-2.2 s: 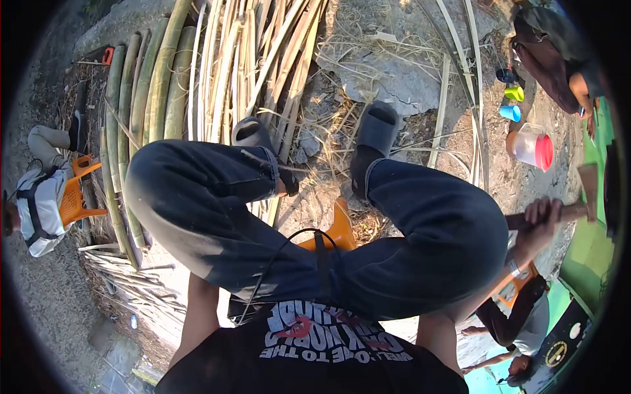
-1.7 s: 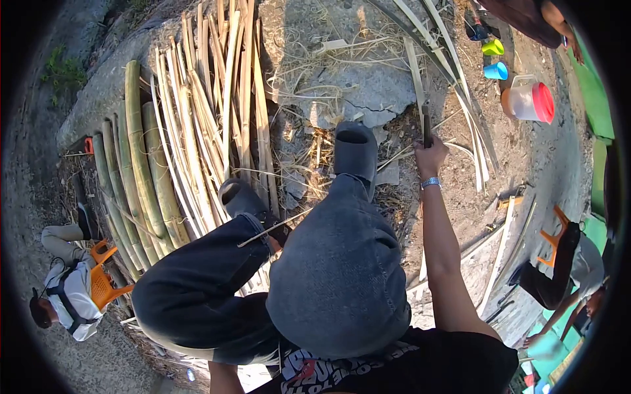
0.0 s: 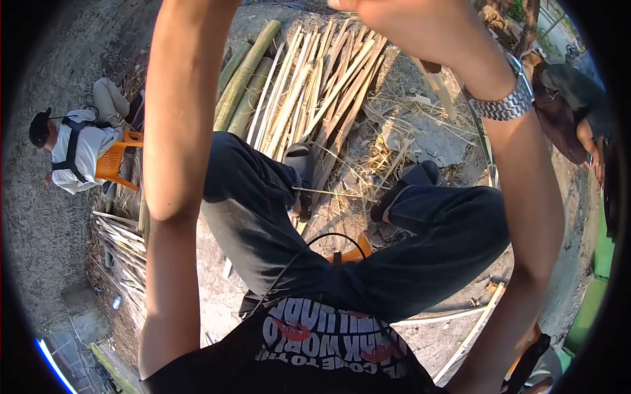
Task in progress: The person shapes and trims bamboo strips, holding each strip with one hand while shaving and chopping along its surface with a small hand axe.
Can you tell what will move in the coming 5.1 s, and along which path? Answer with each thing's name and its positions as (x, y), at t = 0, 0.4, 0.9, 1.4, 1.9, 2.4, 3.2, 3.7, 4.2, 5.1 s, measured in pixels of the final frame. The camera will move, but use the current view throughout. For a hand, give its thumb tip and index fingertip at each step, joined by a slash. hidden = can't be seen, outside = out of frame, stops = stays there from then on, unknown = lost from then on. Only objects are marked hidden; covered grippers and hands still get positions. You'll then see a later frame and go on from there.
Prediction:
small hand axe with wooden handle: hidden (372, 79) (435, 132) (393, 150) (390, 166) (404, 158) (403, 116) (404, 111) (380, 129) (431, 137)
wide pale bamboo strip: hidden (270, 62) (297, 58) (300, 70) (288, 42) (271, 52) (245, 83) (258, 77) (259, 71) (261, 67)

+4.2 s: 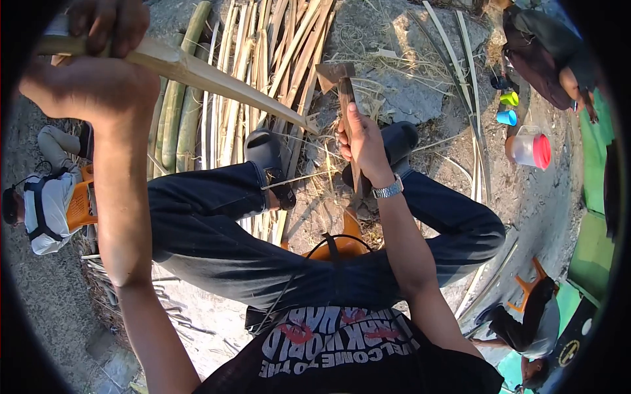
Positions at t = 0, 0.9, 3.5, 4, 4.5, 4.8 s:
small hand axe with wooden handle: (347, 106) (406, 98) hidden hidden (383, 121) (339, 116)
wide pale bamboo strip: (187, 69) (205, 56) hidden hidden (197, 79) (199, 73)
right hand: (348, 104)/(342, 128) (420, 103)/(417, 88) unknown

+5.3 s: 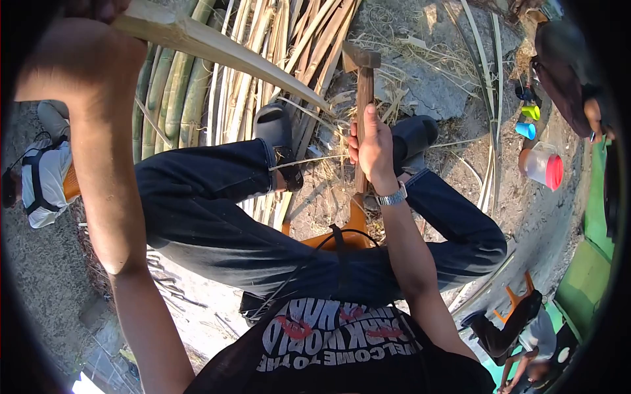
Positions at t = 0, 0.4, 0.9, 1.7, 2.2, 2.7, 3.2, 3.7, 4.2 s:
small hand axe with wooden handle: (366, 100) (343, 133) (370, 106) (344, 88) (377, 48) (354, 107) (356, 92) (378, 84) (365, 87)
wide pale bamboo strip: (202, 41) (185, 38) (195, 55) (182, 61) (242, 10) outside outside (202, 15) (231, 11)
right hand: (372, 107)/(355, 135) (343, 122)/(341, 147) (373, 100)/(356, 125) (348, 95)/(335, 124) (384, 43)/(369, 71) (358, 100)/(349, 124) (359, 90)/(350, 113) (384, 83)/(366, 104) (371, 85)/(364, 109)

